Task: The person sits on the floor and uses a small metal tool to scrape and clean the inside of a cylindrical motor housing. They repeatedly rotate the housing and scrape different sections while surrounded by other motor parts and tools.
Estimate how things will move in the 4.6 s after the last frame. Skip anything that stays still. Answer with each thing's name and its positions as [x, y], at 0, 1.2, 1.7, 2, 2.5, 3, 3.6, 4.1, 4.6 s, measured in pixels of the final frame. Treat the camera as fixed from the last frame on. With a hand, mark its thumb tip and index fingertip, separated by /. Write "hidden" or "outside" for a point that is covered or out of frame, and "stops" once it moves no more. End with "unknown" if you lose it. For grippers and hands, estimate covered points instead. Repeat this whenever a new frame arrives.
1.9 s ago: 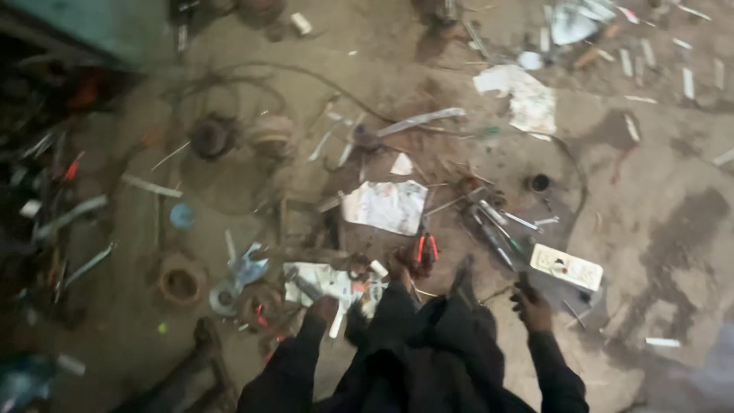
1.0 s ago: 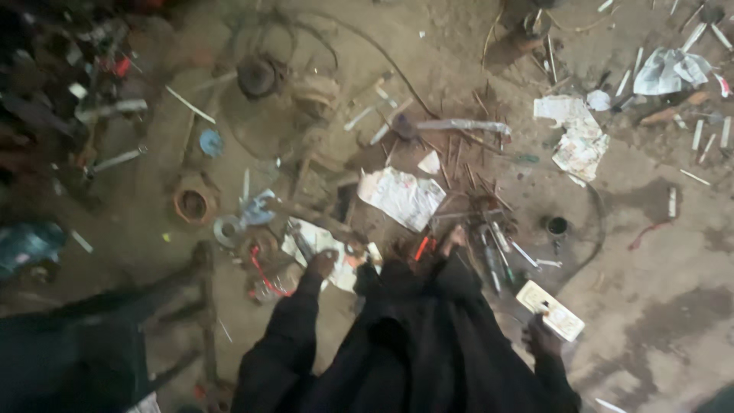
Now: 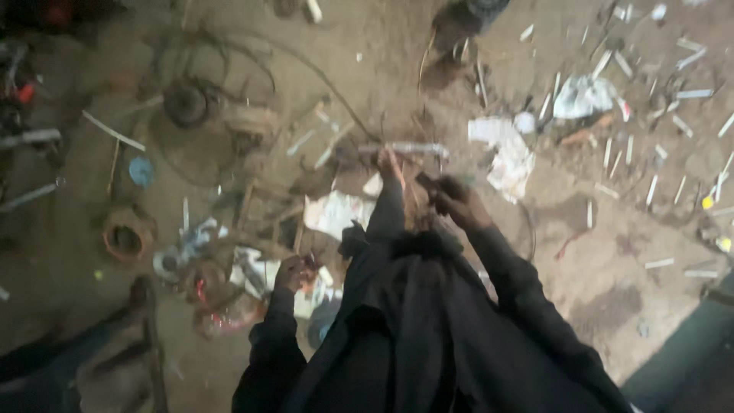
small flat metal scraper: [428, 184] outside outside outside outside outside outside outside outside
left hand: [309, 249]/[306, 242] [298, 123]/[305, 131] [318, 105]/[310, 111] [265, 38]/[262, 44] outside outside outside outside outside
right hand: [433, 191]/[432, 185] outside outside outside outside outside outside outside outside

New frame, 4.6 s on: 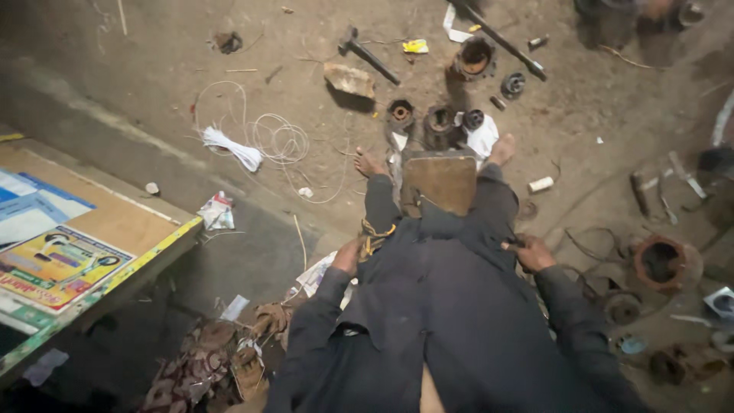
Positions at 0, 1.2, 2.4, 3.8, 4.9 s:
small flat metal scraper: [513, 243] [497, 229] hidden hidden hidden
left hand: [373, 259]/[370, 238] [383, 221]/[392, 227] [422, 145]/[412, 148] [434, 156]/[419, 159] [421, 126]/[421, 119]
right hand: [500, 243]/[508, 243] [492, 228]/[506, 218] [461, 147]/[465, 148] [473, 156]/[477, 159] [576, 181]/[572, 180]

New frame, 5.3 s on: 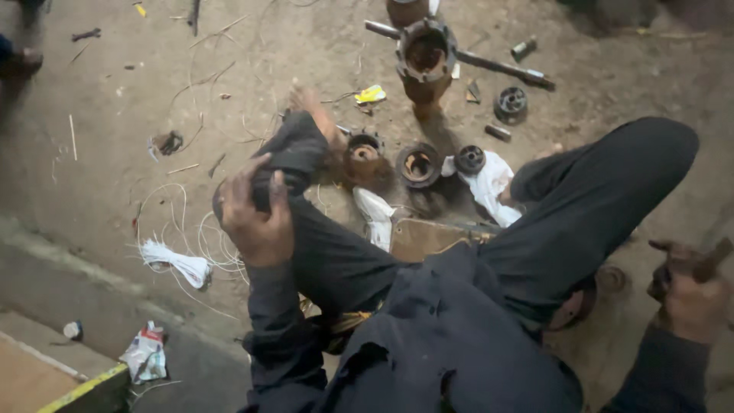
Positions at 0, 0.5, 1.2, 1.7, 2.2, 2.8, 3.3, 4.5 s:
small flat metal scraper: [711, 259] [689, 266] [661, 262] [503, 184] [483, 164] [506, 200] [533, 185] [471, 83]
left hand: [278, 171]/[262, 157] [280, 199]/[247, 195] [337, 225]/[330, 234] [432, 216]/[422, 212] [420, 270]/[425, 264] [357, 208]/[353, 206] [446, 261]/[445, 250] [419, 74]/[406, 52]
right hand: [682, 257]/[671, 268] [673, 271]/[659, 276] [631, 265]/[660, 267] [492, 179]/[493, 192] [472, 168]/[478, 178] [498, 201]/[504, 202] [523, 187]/[515, 190] [470, 97]/[472, 71]

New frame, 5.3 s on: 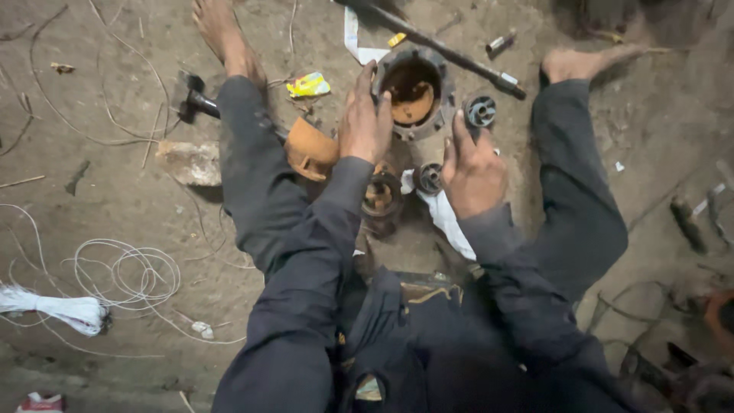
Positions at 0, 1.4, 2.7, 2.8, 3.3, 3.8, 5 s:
small flat metal scraper: [468, 124] hidden [464, 116] [468, 124] [471, 100] [448, 146] [440, 156]
tall rusty cylindrical motor housing: [411, 93] [411, 93] [416, 90] [421, 87] [433, 68] [406, 88] [412, 107]
left hand: [387, 96]/[368, 60] outside [379, 86]/[374, 79] [384, 83]/[378, 77] [408, 64]/[388, 58] [380, 79]/[373, 65] [387, 97]/[376, 81]
right hand: [450, 152]/[457, 120] outside [459, 147]/[454, 115] [462, 148]/[457, 112] [471, 123]/[472, 89] [448, 162]/[443, 139] [444, 184]/[441, 152]

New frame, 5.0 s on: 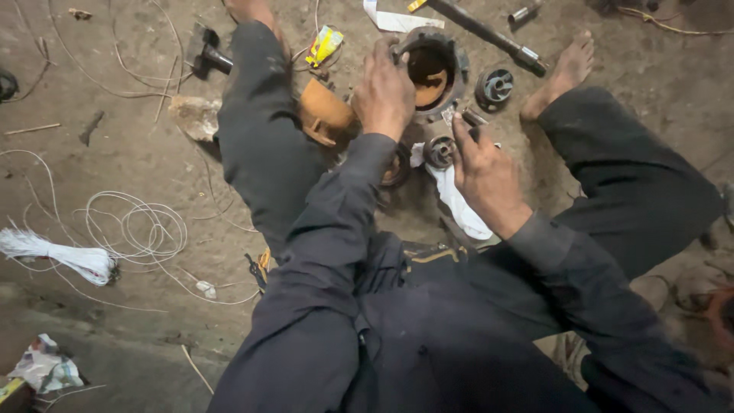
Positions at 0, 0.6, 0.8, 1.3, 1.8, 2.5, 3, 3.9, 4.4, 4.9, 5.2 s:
tall rusty cylindrical motor housing: [428, 73] [436, 69] stops
left hand: [403, 59]/[393, 42] [410, 54]/[399, 35] [412, 49]/[402, 35] [416, 50]/[405, 39] [416, 48]/[405, 40] [414, 58]/[399, 32] [411, 59]/[400, 38] [409, 51]/[397, 34] stops
right hand: [454, 151]/[454, 118] [445, 154]/[451, 117] [447, 150]/[454, 114] [442, 139]/[457, 105] [442, 142]/[456, 108] stops

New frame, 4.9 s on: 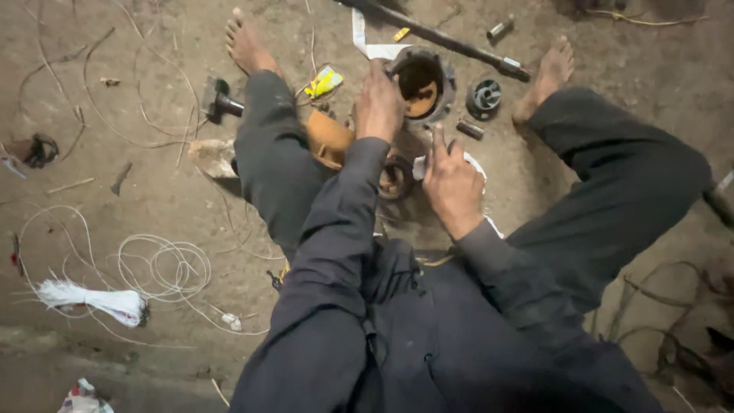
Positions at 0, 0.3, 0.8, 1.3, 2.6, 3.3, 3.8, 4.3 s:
small flat metal scraper: [437, 131] [437, 130] [478, 152] [500, 202] [574, 198] [567, 33] [452, 136] [440, 142]
left hand: [396, 75]/[385, 61] [394, 78]/[385, 62] [396, 72]/[385, 61] [392, 104]/[359, 74] [391, 195]/[385, 167] [390, 67]/[385, 13] [384, 104]/[385, 63] [390, 92]/[386, 64]
right hand: [429, 154]/[438, 121] [433, 156]/[438, 126] [475, 158]/[477, 153] [498, 211]/[493, 203] [575, 216]/[572, 195] [560, 43]/[567, 21] [455, 165]/[447, 129] [434, 168]/[441, 135]

